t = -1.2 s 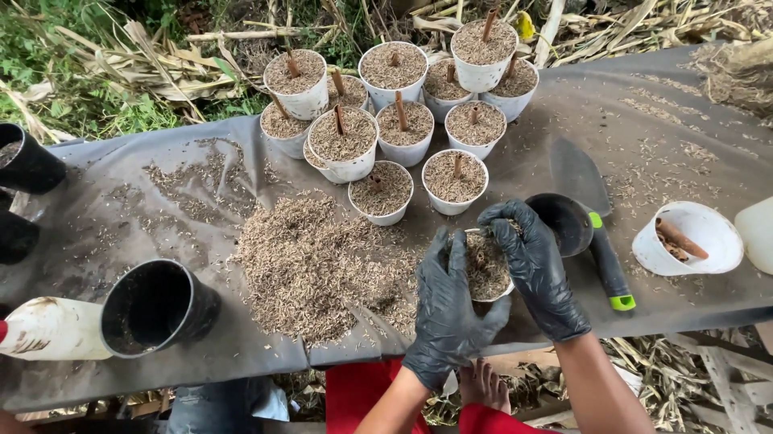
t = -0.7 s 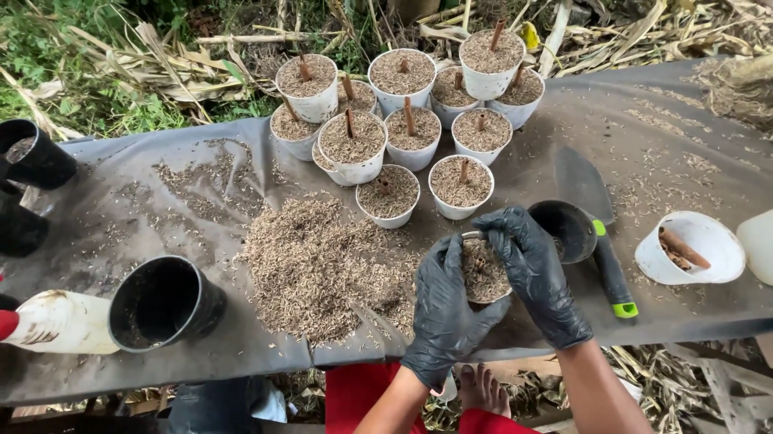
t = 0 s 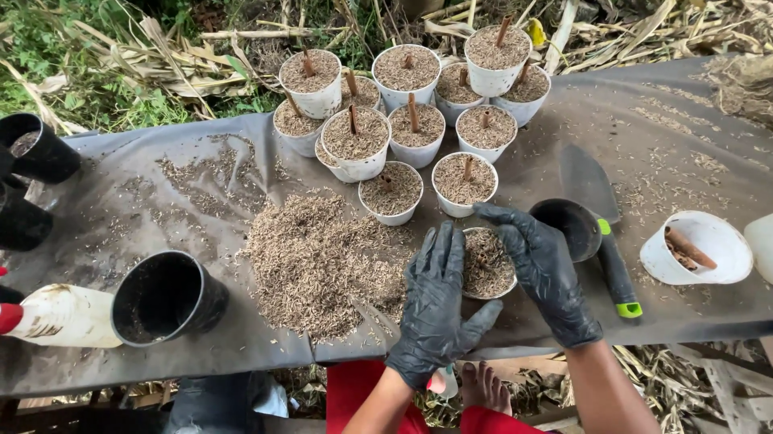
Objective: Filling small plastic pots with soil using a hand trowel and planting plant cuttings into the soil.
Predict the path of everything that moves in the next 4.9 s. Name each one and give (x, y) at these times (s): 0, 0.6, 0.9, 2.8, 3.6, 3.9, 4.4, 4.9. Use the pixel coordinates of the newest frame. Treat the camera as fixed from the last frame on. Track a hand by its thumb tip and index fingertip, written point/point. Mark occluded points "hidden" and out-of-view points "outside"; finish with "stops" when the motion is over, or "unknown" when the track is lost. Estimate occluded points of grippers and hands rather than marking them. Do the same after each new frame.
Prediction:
left hand: (499, 302)/(457, 230) (498, 303)/(475, 225) (486, 309)/(471, 235) (482, 316)/(482, 261) (479, 323)/(481, 268) (481, 331)/(481, 263) (488, 324)/(482, 246) (478, 317)/(478, 256)
right hand: (499, 229)/(479, 211) (498, 300)/(494, 251) (490, 319)/(492, 261) (489, 320)/(485, 270) (483, 308)/(489, 250) (476, 310)/(483, 246) (482, 325)/(488, 256) (497, 315)/(482, 277)

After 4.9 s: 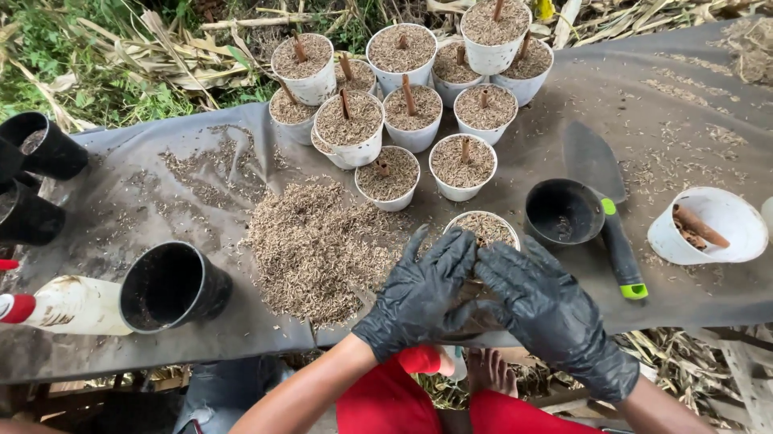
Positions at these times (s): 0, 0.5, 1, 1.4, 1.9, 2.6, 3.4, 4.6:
white plastic pot with soil and a cutting: (482, 246) (482, 246) (482, 246) (480, 241) (510, 82) (485, 103) (479, 112) (479, 112)
left hand: (476, 301)/(476, 240) (487, 295)/(476, 227) (480, 294)/(469, 220) (478, 281)/(439, 197) (501, 118)/(458, 40) (482, 127)/(449, 62) (451, 173)/(440, 189) (356, 261)/(357, 259)
right hand: (496, 299)/(479, 261) (489, 288)/(486, 231) (484, 293)/(495, 227) (498, 282)/(504, 209) (505, 122)/(552, 39) (531, 106)/(515, 69) (523, 162)/(533, 161) (512, 273)/(507, 267)

